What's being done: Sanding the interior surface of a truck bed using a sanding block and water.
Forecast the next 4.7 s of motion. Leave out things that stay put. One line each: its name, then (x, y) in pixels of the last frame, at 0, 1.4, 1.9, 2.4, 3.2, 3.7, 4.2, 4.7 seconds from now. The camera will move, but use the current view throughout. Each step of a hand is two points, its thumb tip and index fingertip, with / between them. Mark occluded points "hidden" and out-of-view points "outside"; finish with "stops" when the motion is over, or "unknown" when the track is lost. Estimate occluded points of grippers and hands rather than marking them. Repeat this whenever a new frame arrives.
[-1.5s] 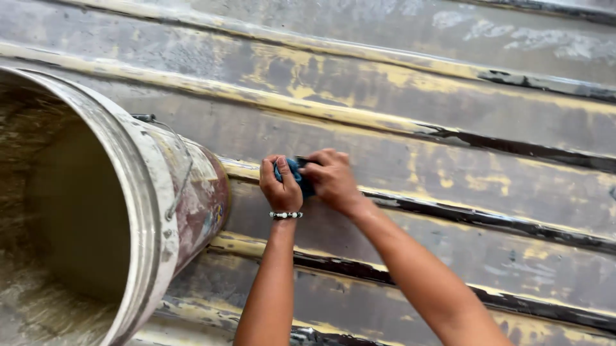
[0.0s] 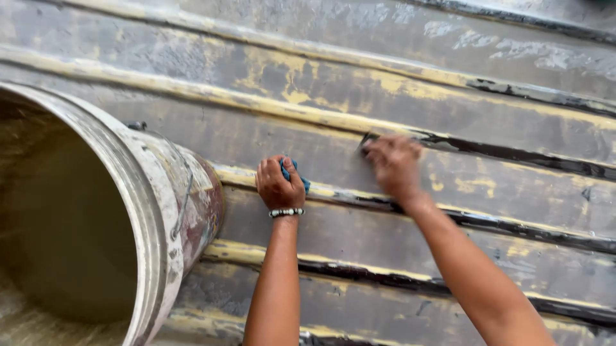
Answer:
blue cloth rag: (294, 175) (294, 172) (294, 174) (299, 164) (511, 214) outside outside outside
black sanding block: (369, 144) (405, 157) (325, 159) (500, 165) (519, 174) (338, 235) (258, 224) (247, 217)
left hand: (286, 159)/(282, 161) (294, 157)/(288, 158) (295, 156)/(287, 158) (309, 159)/(298, 150) (501, 186)/(499, 182) outside/(286, 342) (155, 225)/(139, 196) outside/(157, 328)
right hand: (361, 171)/(355, 162) (393, 171)/(394, 162) (329, 170)/(329, 158) (495, 170)/(503, 162) (518, 178)/(522, 174) (358, 233)/(335, 226) (290, 219)/(261, 213) (271, 211)/(251, 208)

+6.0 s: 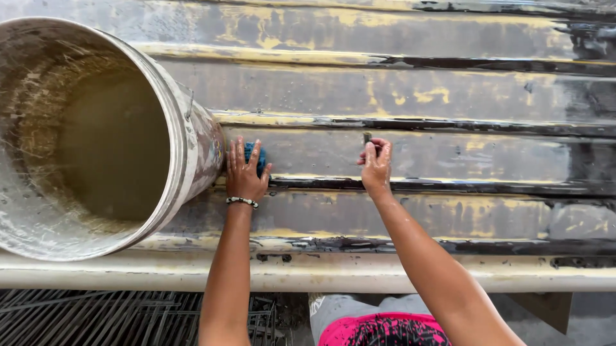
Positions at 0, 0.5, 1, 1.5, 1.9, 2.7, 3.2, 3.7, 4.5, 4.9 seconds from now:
blue cloth rag: (254, 157) (388, 159) (305, 107) (284, 149) (414, 158) (312, 182) (252, 197) (278, 148) (258, 140) (259, 140)
black sanding block: (369, 144) (404, 121) (416, 140) (443, 148) (423, 148) (414, 165) (391, 179) (431, 161) (326, 146) (300, 139)
left hand: (267, 163)/(256, 142) (384, 154)/(382, 139) (325, 125)/(314, 102) (290, 151)/(285, 131) (412, 169)/(421, 161) (415, 218)/(421, 202) (281, 219)/(283, 195) (276, 163)/(258, 135) (270, 138)/(253, 135) (264, 149)/(261, 131)
right hand: (367, 144)/(370, 141) (410, 122)/(410, 115) (417, 142)/(419, 138) (450, 146)/(451, 140) (428, 149)/(429, 143) (417, 165)/(418, 159) (396, 180)/(398, 175) (435, 164)/(438, 159) (324, 154)/(331, 141) (305, 152)/(301, 144)

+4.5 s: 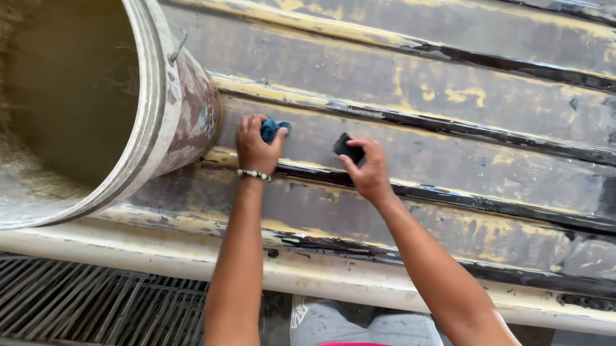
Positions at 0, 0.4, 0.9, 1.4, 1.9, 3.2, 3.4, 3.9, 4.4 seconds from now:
black sanding block: (348, 149) (320, 136) (328, 159) (328, 137) (314, 139) (391, 138) (403, 134) (367, 160) (369, 158)
left hand: (287, 130)/(268, 124) (277, 141)/(277, 120) (276, 138)/(273, 120) (283, 136)/(276, 125) stops
right hand: (345, 158)/(355, 145) (323, 151)/(320, 141) (330, 162)/(326, 154) (334, 141)/(333, 133) (319, 150)/(315, 141) (390, 145)/(392, 137) (382, 150)/(382, 142) (367, 170)/(364, 159) (371, 165)/(370, 151)

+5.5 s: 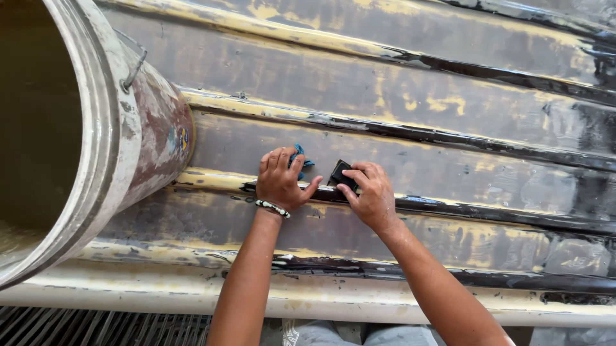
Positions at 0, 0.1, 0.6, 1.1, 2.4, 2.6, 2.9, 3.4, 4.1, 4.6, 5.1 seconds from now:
blue cloth rag: (299, 161) (298, 161) (298, 162) (298, 163) (297, 163) (295, 160) (277, 153) (260, 166) (244, 162) (237, 162) (234, 171)
black sanding block: (344, 176) (344, 176) (347, 156) (356, 177) (350, 166) (328, 154) (337, 170) (284, 183) (315, 180) (279, 173) (261, 174)
left hand: (316, 175)/(301, 158) (316, 176)/(301, 158) (309, 174)/(298, 158) (308, 174)/(297, 157) (305, 172)/(296, 154) (303, 167)/(292, 151) (277, 150)/(269, 150) (243, 159)/(237, 162) (231, 162)/(225, 165) (234, 165)/(229, 168) (233, 169)/(230, 173)
right hand: (342, 186)/(346, 173) (340, 189)/(347, 172) (347, 172)/(349, 160) (358, 186)/(358, 176) (351, 167)/(353, 167) (332, 169)/(334, 167) (341, 182)/(338, 176) (294, 191)/(279, 185) (316, 193)/(306, 189) (280, 184)/(271, 181) (268, 190)/(259, 186)

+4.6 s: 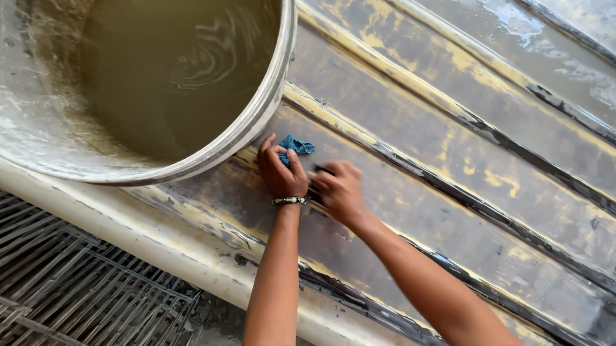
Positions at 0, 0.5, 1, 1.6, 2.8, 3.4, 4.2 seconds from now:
blue cloth rag: (295, 148) (289, 154) (318, 147) (314, 132) (377, 157) (480, 219) (383, 254)
black sanding block: (323, 173) (307, 168) (339, 143) (345, 163) (427, 196) (401, 191) (387, 195)
left hand: (291, 149)/(284, 150) (290, 152)/(284, 155) (317, 163)/(309, 162) (321, 142)/(312, 145) (387, 179)/(378, 159) (484, 225)/(485, 208) (378, 260)/(386, 236)
right hand: (319, 183)/(313, 177) (307, 184)/(301, 178) (333, 165)/(328, 154) (358, 157)/(354, 156) (424, 211)/(424, 204) (422, 188)/(417, 180) (387, 201)/(389, 191)

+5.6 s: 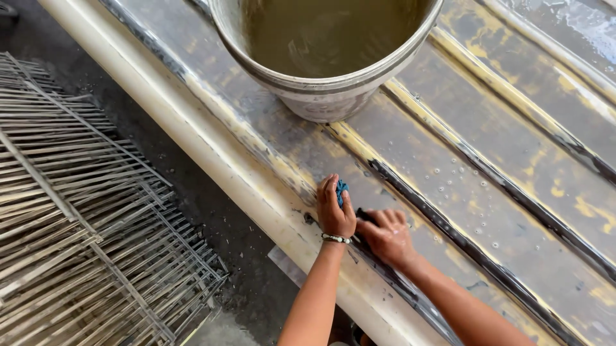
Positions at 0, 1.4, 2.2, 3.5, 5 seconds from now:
blue cloth rag: (341, 191) (333, 181) (307, 170) (303, 163) (321, 169)
black sanding block: (365, 217) (379, 191) (350, 208) (373, 215) (375, 207)
left hand: (345, 190)/(336, 174) (337, 178)/(329, 167) (303, 160)/(295, 152) (307, 161)/(296, 152) (325, 169)/(318, 156)
right hand: (367, 225)/(361, 219) (373, 199)/(375, 193) (347, 221)/(343, 212) (379, 232)/(369, 220) (380, 222)/(372, 211)

